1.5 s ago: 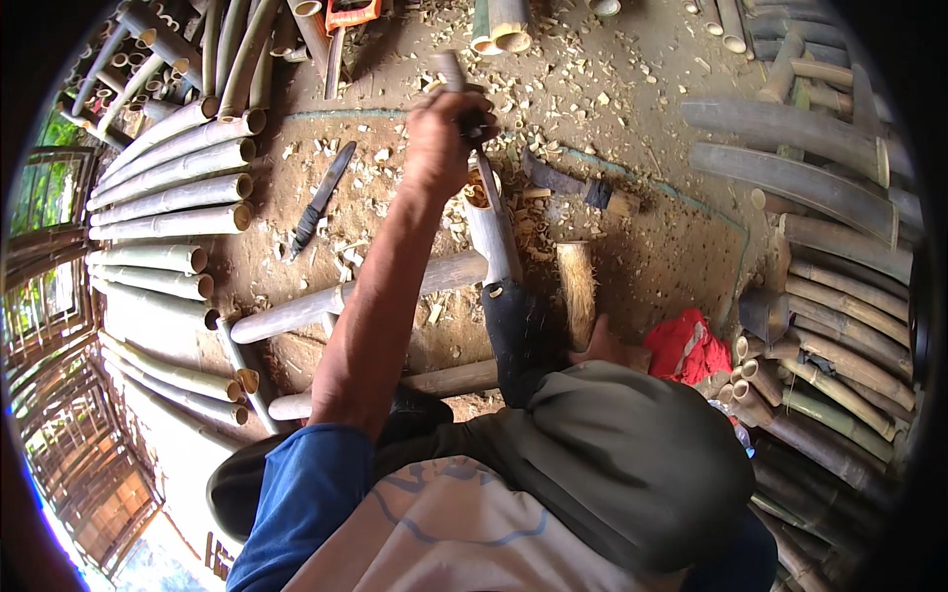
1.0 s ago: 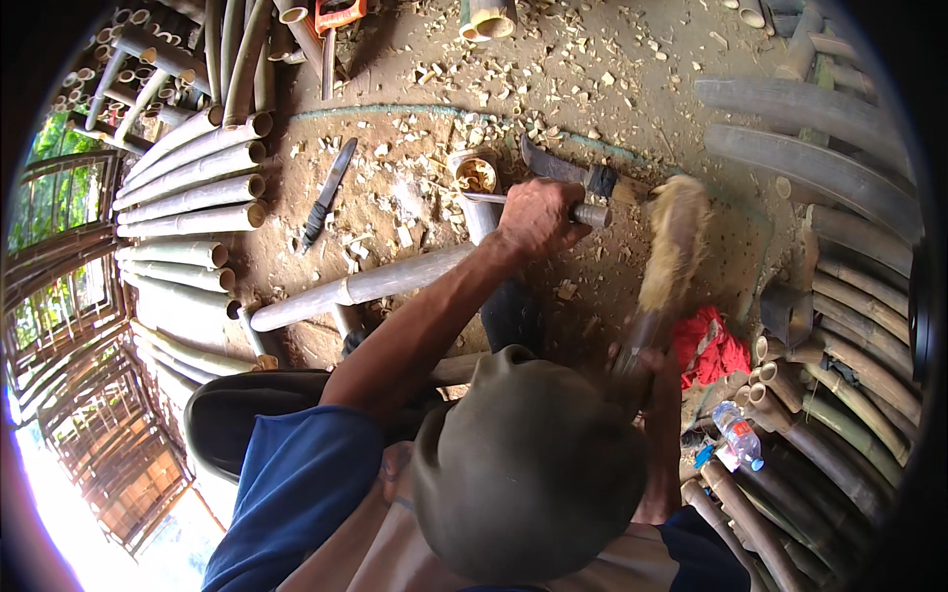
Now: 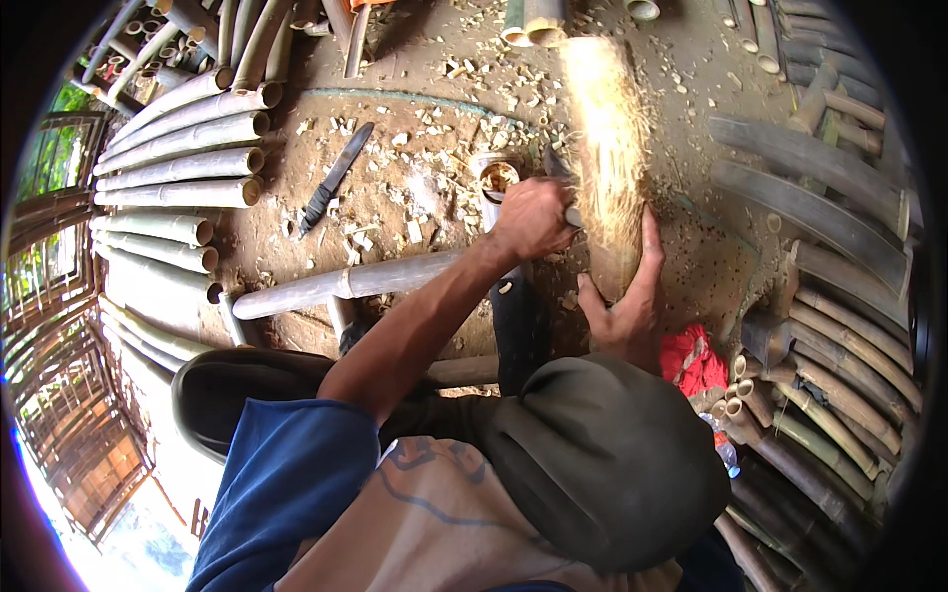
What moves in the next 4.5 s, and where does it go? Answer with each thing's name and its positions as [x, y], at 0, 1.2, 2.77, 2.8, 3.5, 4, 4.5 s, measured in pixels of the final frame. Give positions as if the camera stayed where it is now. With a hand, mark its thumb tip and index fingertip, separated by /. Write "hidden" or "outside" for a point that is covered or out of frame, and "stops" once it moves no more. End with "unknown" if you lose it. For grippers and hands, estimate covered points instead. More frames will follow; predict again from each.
wooden-handled metal chisel: [533, 207] [518, 139] [437, 166] [439, 166] [445, 164] [450, 170] [455, 177]
frayed wooden club mallet: [609, 170] [699, 137] [402, 96] [400, 98] [366, 82] [398, 135] [399, 134]
left hand: [576, 216]/[571, 206] [581, 145]/[571, 149] [398, 134]/[415, 140] [400, 134]/[415, 141] [440, 134]/[445, 129] [484, 126]/[487, 122] [479, 160]/[486, 160]
right hand: [614, 276]/[683, 218] [681, 169]/[743, 89] [439, 142]/outside [438, 142]/[342, 5] [463, 157]/[387, 118] [486, 160]/[427, 93] [495, 176]/[407, 88]

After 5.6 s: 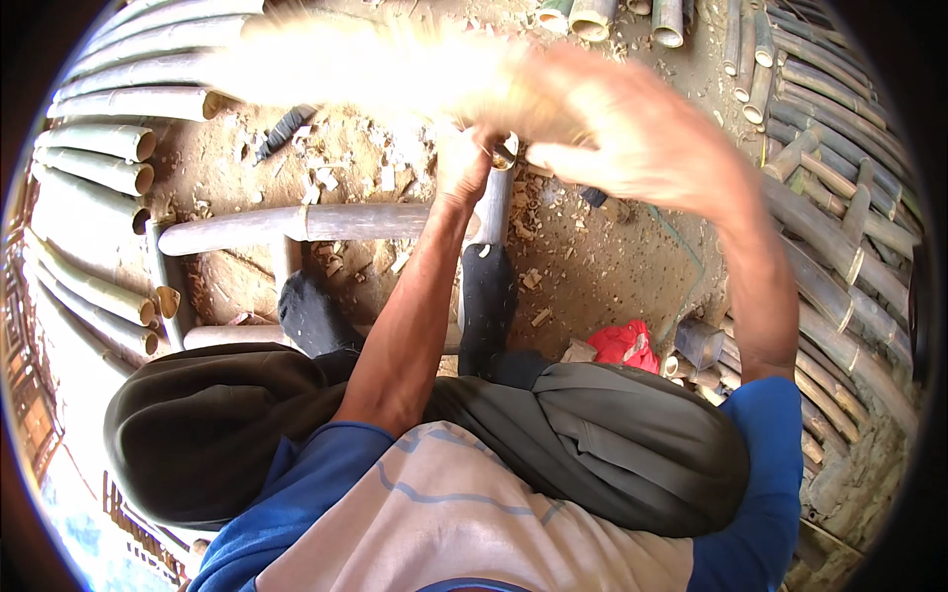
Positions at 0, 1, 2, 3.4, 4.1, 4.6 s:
wooden-handled metal chisel: [495, 148] [456, 108] hidden hidden [501, 118] [472, 135]
frayed wooden club mallet: [422, 77] [589, 69] [468, 90] [443, 112] [472, 20] [555, 49]
left hand: [497, 123]/[502, 116] [443, 65]/[457, 72] [501, 86]/[508, 88] [438, 99]/[451, 92] [531, 117]/[532, 119] [494, 102]/[502, 102]
right hand: [553, 144]/[509, 50] [604, 144]/[600, 18] [569, 144]/[529, 52] [522, 134]/[458, 72] [563, 144]/[527, 39] [590, 128]/[573, 6]

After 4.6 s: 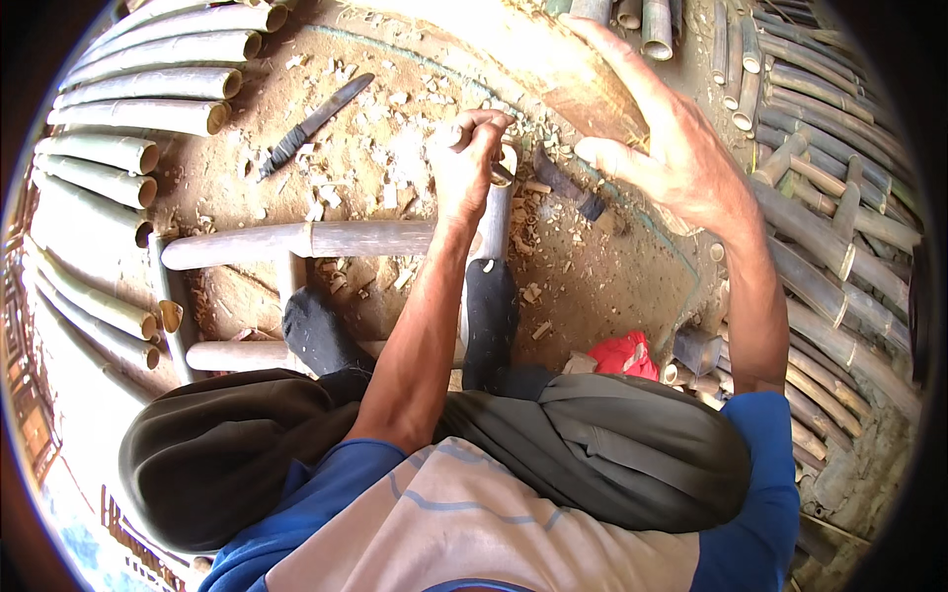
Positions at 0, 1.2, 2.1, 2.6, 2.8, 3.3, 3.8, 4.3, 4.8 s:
wooden-handled metal chisel: [477, 152] [471, 158] [486, 161] [483, 137] [483, 135] [481, 131] [480, 126] [469, 136] [468, 142]
frayed wooden club mallet: [560, 71] [562, 82] [428, 115] [554, 89] [506, 117] [564, 115] [594, 107] [573, 104] [441, 85]
left hand: [499, 120]/[506, 120] [474, 129]/[486, 131] [478, 132]/[485, 132] [509, 130]/[515, 134] [531, 136]/[532, 128] [540, 136]/[537, 142] [502, 91]/[502, 95] [483, 103]/[482, 108] [478, 117]/[475, 105]
right hand: [593, 145]/[577, 29] [560, 128]/outside [540, 166]/[483, 82] [558, 165]/[535, 54] [578, 180]/[555, 89] [608, 194]/[601, 89] [607, 172]/[608, 47] [578, 172]/[575, 28] [538, 162]/[486, 90]

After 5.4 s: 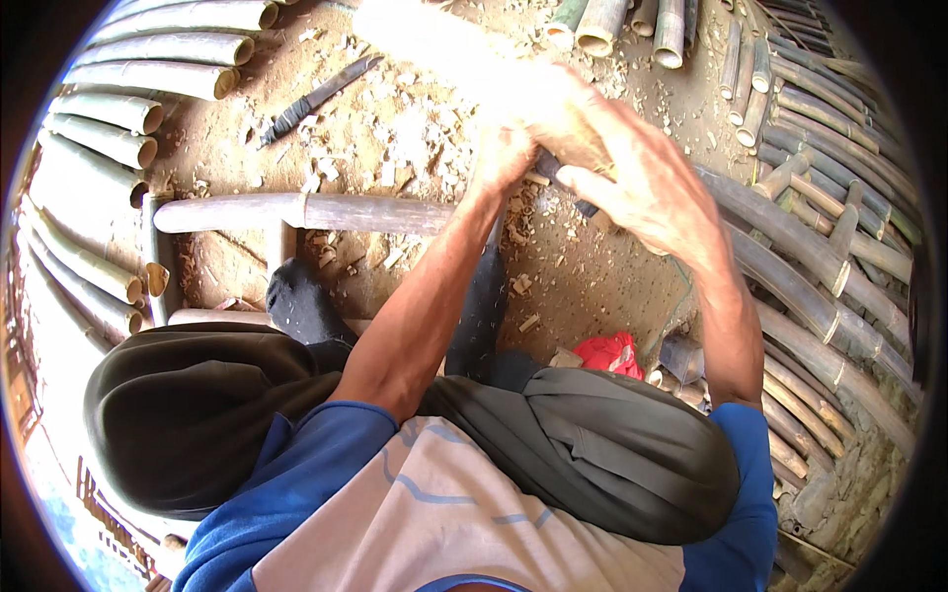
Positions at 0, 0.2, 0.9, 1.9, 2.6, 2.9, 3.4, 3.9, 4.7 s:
wooden-handled metal chisel: [514, 133] [530, 137] [550, 153] [543, 143] [547, 155] [546, 167] [564, 140] [555, 140] [542, 122]
frayed wooden club mallet: [515, 92] [612, 94] [639, 82] [644, 92] [678, 68] [622, 125] [628, 249] [667, 264] [657, 181]
left hand: [539, 114]/[544, 111] [577, 133]/[565, 131] [593, 160]/[578, 164] [592, 137]/[572, 140] [598, 170]/[585, 163] [587, 198]/[578, 190] [613, 161]/[590, 163] [601, 176]/[571, 166] [581, 153]/[569, 153]
right hand: [577, 174]/[570, 83] [595, 175]/[631, 70] [622, 171]/[668, 80] [618, 203]/[682, 117] [618, 189]/[690, 114] [611, 220]/[665, 145] [593, 301]/[636, 273] [645, 285]/[657, 275] [637, 185]/[673, 146]

